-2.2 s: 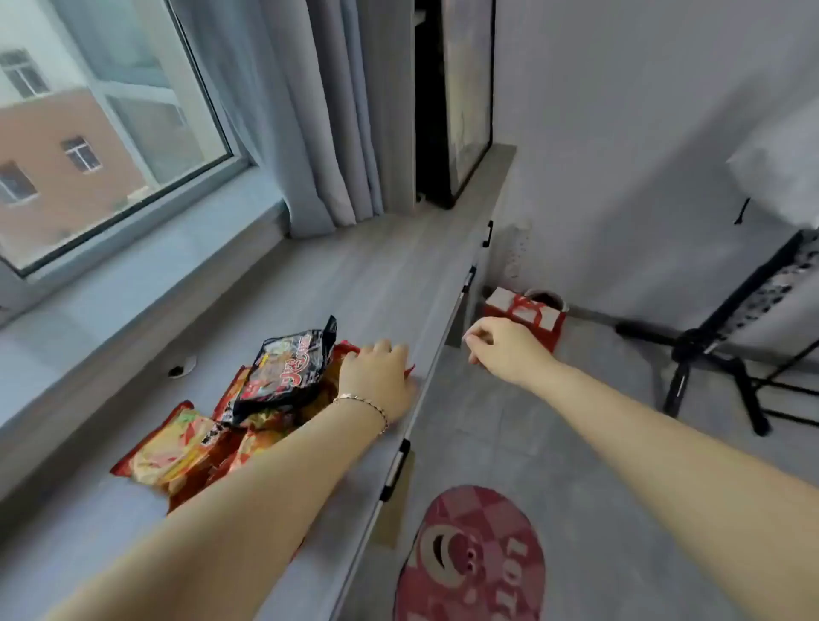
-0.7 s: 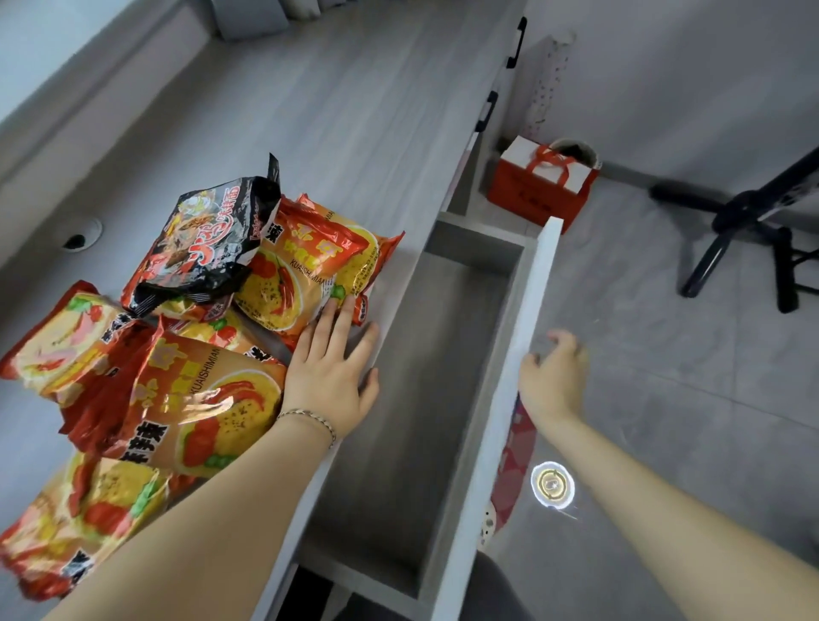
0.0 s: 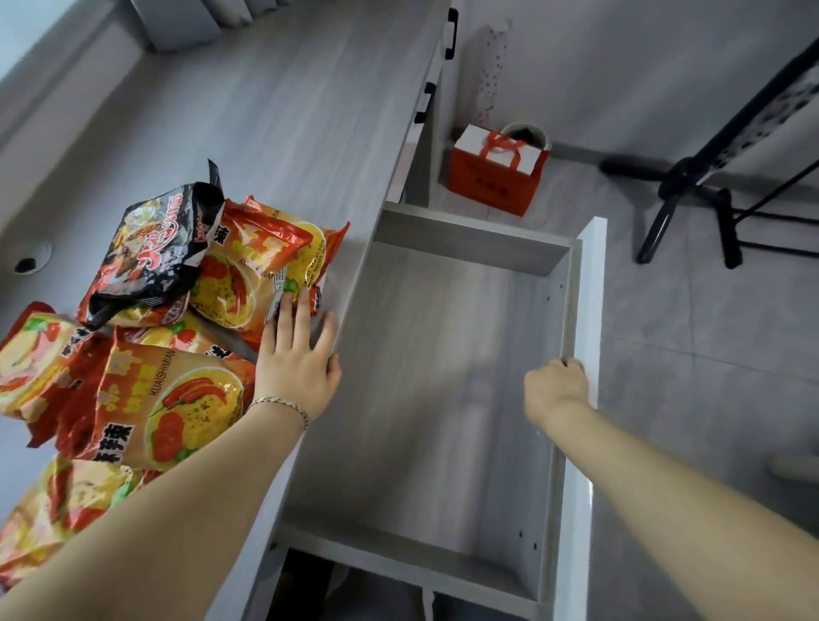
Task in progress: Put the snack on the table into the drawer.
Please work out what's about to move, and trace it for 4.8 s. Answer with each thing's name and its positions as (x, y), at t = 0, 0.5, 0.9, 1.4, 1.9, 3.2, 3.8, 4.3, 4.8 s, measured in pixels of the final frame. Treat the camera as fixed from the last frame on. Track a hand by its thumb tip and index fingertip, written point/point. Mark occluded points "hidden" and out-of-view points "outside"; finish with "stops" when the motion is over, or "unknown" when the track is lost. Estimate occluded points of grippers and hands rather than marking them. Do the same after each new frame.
gray wooden drawer: (442, 403) (471, 419) stops
black noodle packet: (156, 250) (156, 250) (164, 230) (166, 198) (469, 320) (446, 310) stops
orange noodle packet: (243, 269) (243, 269) (248, 270) (259, 266) (494, 370) hidden (504, 419) stops
orange noodle packet: (311, 256) (311, 256) (311, 256) (311, 256) (311, 256) (233, 247) (511, 354) (532, 358) (504, 375)
orange noodle packet: (166, 407) (166, 407) (166, 407) (166, 407) (166, 407) (166, 412) (297, 391) (447, 354) (419, 363)
left hand: (328, 357)/(320, 318) (305, 335)/(305, 318) (178, 289)/(148, 246) (108, 220)/(108, 225) (441, 358)/(451, 332) (252, 387)/(229, 321) (350, 326)/(304, 340) (421, 350)/(414, 352) (153, 357)/(123, 303)
right hand: (541, 398)/(536, 386) (462, 346)/(464, 344) (224, 248)/(298, 230) (272, 242)/(297, 233) (516, 341)/(533, 347) (271, 297)/(292, 220) (490, 371)/(545, 358) (503, 365)/(508, 349) (275, 358)/(282, 326)

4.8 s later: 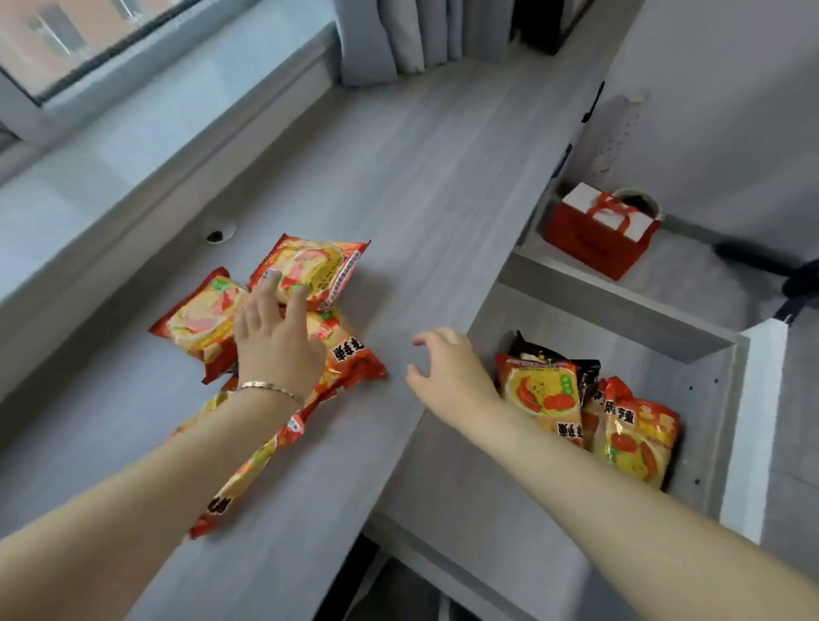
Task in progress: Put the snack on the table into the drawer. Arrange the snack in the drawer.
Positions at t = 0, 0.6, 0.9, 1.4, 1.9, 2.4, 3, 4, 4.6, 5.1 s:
orange noodle packet: (205, 320) (213, 304) (292, 293) (570, 389) (552, 404) stops
orange noodle packet: (335, 352) (315, 348) (413, 337) (644, 407) (635, 411) stops
orange noodle packet: (311, 269) (311, 269) (311, 269) (311, 269) (311, 269) (320, 272) (590, 366) (587, 386) stops
orange noodle packet: (243, 467) (243, 467) (243, 467) (243, 467) (243, 467) (222, 455) (343, 446) (508, 490) (474, 484) (451, 496)
left hand: (311, 336)/(301, 287) (220, 325)/(215, 294) (302, 302)/(307, 275) (537, 432)/(559, 388) (440, 338)/(441, 318) (271, 383)/(245, 373) (391, 375)/(357, 378) (475, 444)/(453, 462) (437, 436)/(428, 462) (405, 482)/(403, 489)
right hand: (408, 363)/(415, 337) (314, 391)/(361, 309) (414, 375)/(443, 314) (624, 419)/(662, 420) (515, 352)/(506, 340) (340, 287)/(359, 295) (640, 383)/(630, 375) (533, 479)/(531, 475) (501, 481)/(505, 479) (472, 492)/(481, 489)

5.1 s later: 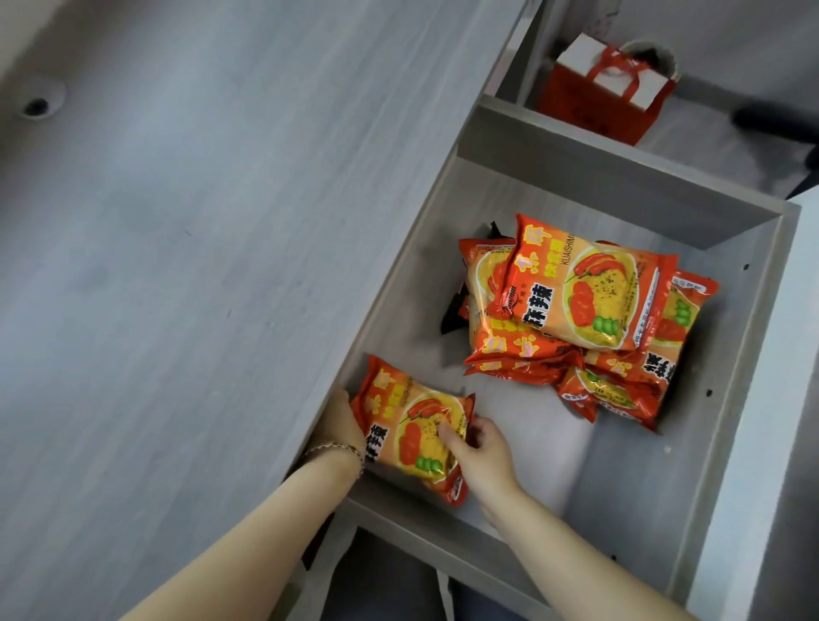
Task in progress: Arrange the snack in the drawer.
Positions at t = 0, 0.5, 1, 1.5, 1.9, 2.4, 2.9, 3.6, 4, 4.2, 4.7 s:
orange noodle packet: (502, 318) (502, 318) (502, 318) (502, 318) (502, 318) (502, 318) (519, 298) (523, 426) (509, 480) (505, 486) (497, 492)
orange noodle packet: (580, 287) (580, 287) (568, 287) (425, 432) (397, 425) (387, 435) (401, 439) (402, 452) (401, 439) (398, 436) (391, 433)
orange noodle packet: (412, 429) (397, 436) (400, 441) (409, 467) (418, 490) (418, 490) (418, 490) (418, 490) hidden hidden hidden
left hand: (355, 419)/(354, 426) (424, 429)/(418, 382) (419, 380)/(413, 361) (424, 389)/(402, 368) (370, 385)/(333, 342) (435, 441)/(415, 387) (443, 379)/(421, 378) (506, 435)/(513, 400) (463, 395)/(461, 368) (426, 445)/(440, 385) (422, 453)/(426, 383)
right hand: (436, 423)/(448, 418) (429, 456)/(433, 424) (548, 352)/(564, 225) (410, 469)/(435, 368) (419, 414)/(425, 392) (442, 383)/(435, 345) (461, 319)/(538, 241) (501, 447)/(481, 331) (502, 460)/(510, 448) (495, 460)/(500, 452) (476, 441)/(485, 419)

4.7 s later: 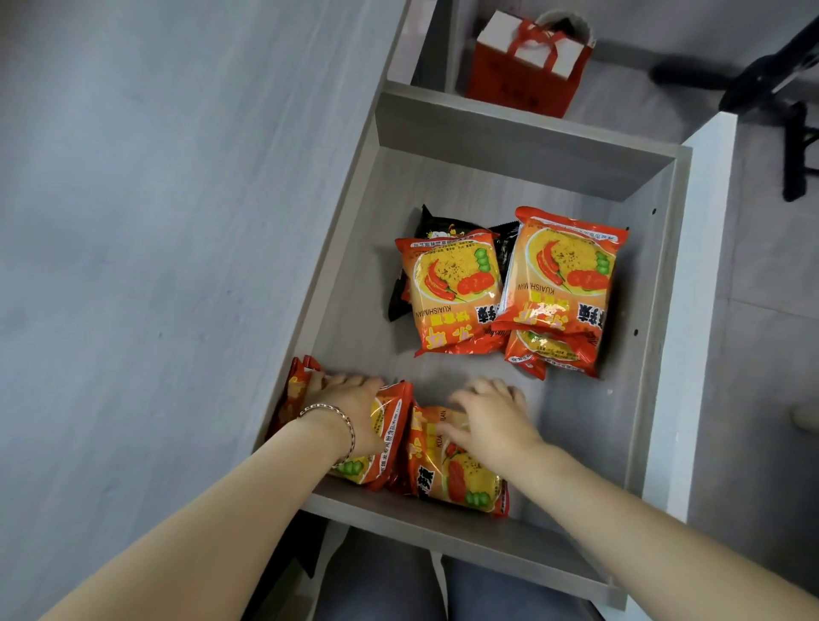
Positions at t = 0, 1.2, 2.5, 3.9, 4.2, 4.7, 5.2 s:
orange noodle packet: (558, 348) (558, 348) (558, 348) (558, 348) (557, 297) (533, 277) (365, 326)
orange noodle packet: (454, 291) (454, 291) (453, 289) (386, 339) (367, 340) (378, 338) (397, 382)
orange noodle packet: (458, 461) (486, 489) hidden hidden hidden hidden hidden
orange noodle packet: (561, 274) (467, 411) (456, 460) stops
left hand: (387, 438)/(383, 371) (448, 413)/(467, 358) (394, 375)/(390, 345) (376, 350)/(399, 298) (413, 351)/(391, 305) (382, 332)/(347, 288) (352, 366)/(329, 307)
right hand: (436, 417)/(444, 395) (483, 397)/(481, 330) (458, 285)/(488, 243) (495, 329)/(485, 327) (531, 310)/(585, 281) (490, 309)/(560, 240) (366, 316)/(370, 278)

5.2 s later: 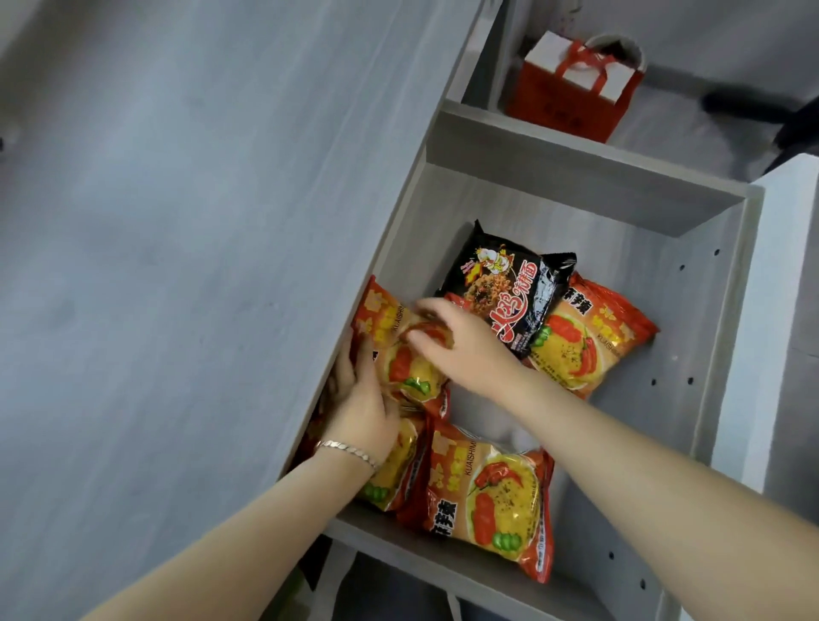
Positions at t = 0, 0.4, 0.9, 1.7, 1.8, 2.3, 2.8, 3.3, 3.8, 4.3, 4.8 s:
gray wooden drawer: (544, 403) (544, 403) (544, 403) (544, 403) (544, 403) (544, 403) (544, 403) (544, 403) (544, 403) (544, 403) (534, 385)
black noodle packet: (504, 284) (504, 284) (504, 284) (504, 284) (504, 284) (504, 284) (504, 284) (504, 284) (430, 266) (429, 265) (450, 269)
orange noodle packet: (586, 335) (586, 335) (586, 335) (586, 335) (586, 310) (595, 314) (542, 367) (503, 391) stops
orange noodle packet: (403, 348) (396, 360) (407, 359) (405, 356) (404, 353) (392, 341) (412, 360) (413, 358) (414, 370) stops
left hand: (384, 386)/(366, 323) (431, 339)/(424, 308) (439, 360)/(411, 317) (441, 345)/(425, 323) (440, 344)/(425, 323) (457, 343)/(459, 318) (447, 321)/(438, 306) (436, 322)/(412, 312) (432, 321)/(394, 268) (447, 319)/(433, 291) (415, 273)/(410, 203)
right hand: (404, 337)/(410, 297) (438, 352)/(413, 338) (467, 338)/(453, 331) (490, 343)/(490, 324) (534, 320)/(595, 290) (536, 318)/(631, 303) (537, 401)/(525, 330) (493, 329)/(510, 321) (467, 284)/(462, 280) (496, 298)/(491, 295) (724, 347)/(736, 313)

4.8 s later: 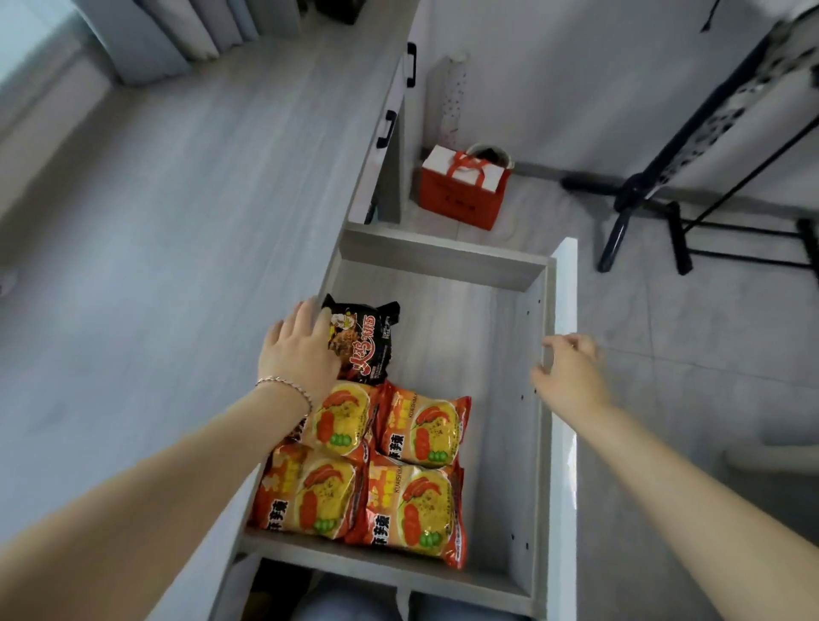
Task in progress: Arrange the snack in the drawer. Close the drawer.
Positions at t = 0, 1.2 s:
gray wooden drawer: (422, 410) (306, 380)
left hand: (334, 346)/(325, 299) (280, 365)/(279, 330)
right hand: (536, 365)/(544, 343) (348, 366)/(329, 331)

